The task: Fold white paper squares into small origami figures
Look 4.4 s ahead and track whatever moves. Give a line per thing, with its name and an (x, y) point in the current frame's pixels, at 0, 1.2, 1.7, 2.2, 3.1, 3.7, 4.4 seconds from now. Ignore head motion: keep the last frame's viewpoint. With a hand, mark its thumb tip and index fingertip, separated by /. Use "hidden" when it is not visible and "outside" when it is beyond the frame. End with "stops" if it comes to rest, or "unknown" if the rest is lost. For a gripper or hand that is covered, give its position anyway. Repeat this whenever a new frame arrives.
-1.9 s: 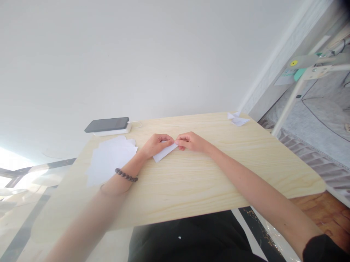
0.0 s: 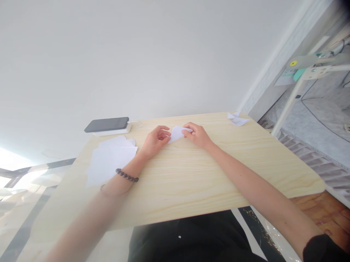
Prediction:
left hand: (171, 139)/(170, 130) (172, 137)/(174, 137) (171, 137)/(173, 138) (171, 137)/(173, 136) (171, 138)/(172, 136) (172, 139)/(172, 138) (173, 138)/(175, 139)
right hand: (184, 132)/(183, 132) (182, 138)/(181, 135) (181, 138)/(179, 136) (179, 141)/(176, 139) stops

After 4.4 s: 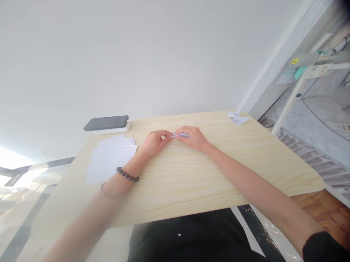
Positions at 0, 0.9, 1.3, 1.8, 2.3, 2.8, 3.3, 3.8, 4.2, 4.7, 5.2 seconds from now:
folded white origami paper: (181, 135) (181, 135) (181, 135) (180, 135) (181, 133) (181, 133) (181, 134) (181, 134) (181, 134) (174, 129) (174, 132)
right hand: (178, 137)/(175, 137) (177, 138)/(175, 138) (178, 137)/(175, 137) (178, 137)/(175, 136) (178, 136)/(178, 134) (179, 135)/(179, 133) (178, 135)/(178, 135) (178, 136)/(177, 135) (177, 136)/(176, 135) (183, 128)/(181, 132) (183, 129)/(179, 132)

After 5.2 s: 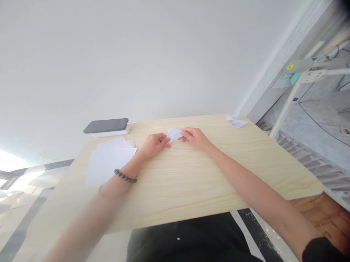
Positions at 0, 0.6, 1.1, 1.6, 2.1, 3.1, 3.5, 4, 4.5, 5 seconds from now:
folded white origami paper: (174, 135) (173, 137) (170, 143) (169, 147) (169, 146) (173, 142) (173, 139) (171, 144) (171, 143) (174, 135)
right hand: (183, 132)/(178, 135) (181, 134)/(178, 138) (178, 140)/(176, 142) (177, 142)/(175, 145) (177, 141)/(175, 144) (179, 137)/(179, 138) (179, 138)/(179, 139) (179, 135)/(180, 145) (179, 135)/(182, 143) (184, 129)/(185, 138)

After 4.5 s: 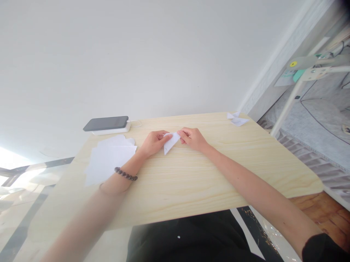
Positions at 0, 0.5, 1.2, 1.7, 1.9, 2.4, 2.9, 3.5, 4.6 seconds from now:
folded white origami paper: (171, 141) (174, 133) (172, 137) (167, 141) (167, 141) (168, 142) (168, 142) (170, 142) (172, 139)
left hand: (172, 136)/(172, 138) (172, 141)/(175, 144) (172, 140)/(172, 148) (172, 141)/(171, 149) (172, 141)/(172, 150) (171, 136)/(172, 145) (169, 135)/(171, 146) (171, 137)/(172, 137) (169, 134)/(171, 137)
right hand: (180, 133)/(182, 141) (184, 127)/(185, 136) (182, 130)/(183, 139) (177, 135)/(182, 143) (178, 136)/(182, 144) (178, 135)/(183, 144) (177, 136)/(182, 145) (178, 134)/(185, 144) (178, 141)/(174, 141)

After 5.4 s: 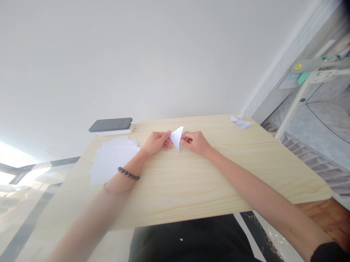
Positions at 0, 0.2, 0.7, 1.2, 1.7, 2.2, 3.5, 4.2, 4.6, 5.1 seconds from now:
folded white origami paper: (177, 138) (176, 140) (180, 139) (177, 143) (176, 144) (176, 144) (174, 146) stops
left hand: (171, 132)/(173, 142) (172, 134)/(173, 143) (174, 139)/(175, 139) (175, 134)/(176, 145) stops

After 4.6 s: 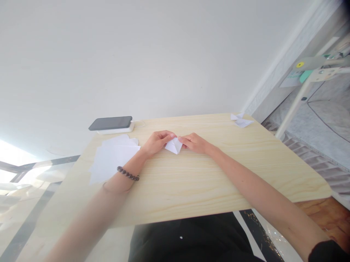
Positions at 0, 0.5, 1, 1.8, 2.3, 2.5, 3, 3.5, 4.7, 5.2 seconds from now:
folded white origami paper: (174, 146) (174, 145) (174, 144) (175, 145) (176, 139) (176, 140) (177, 141) (178, 141) (177, 142) (175, 146)
left hand: (174, 135)/(176, 139) (175, 135)/(176, 137) (174, 135)/(175, 134) (175, 136)/(176, 138) (175, 137)/(179, 137) (176, 137)/(179, 139) (179, 145)/(177, 147) (181, 149)/(177, 151) (176, 136)/(179, 142) (176, 137)/(177, 140)
right hand: (180, 139)/(186, 149) (180, 138)/(187, 148) (180, 138)/(186, 147) (180, 138)/(188, 144) (183, 135)/(188, 142) (182, 136)/(185, 142) (182, 136)/(184, 141) (182, 135)/(183, 140) (180, 138)/(187, 144) (180, 141)/(188, 147)

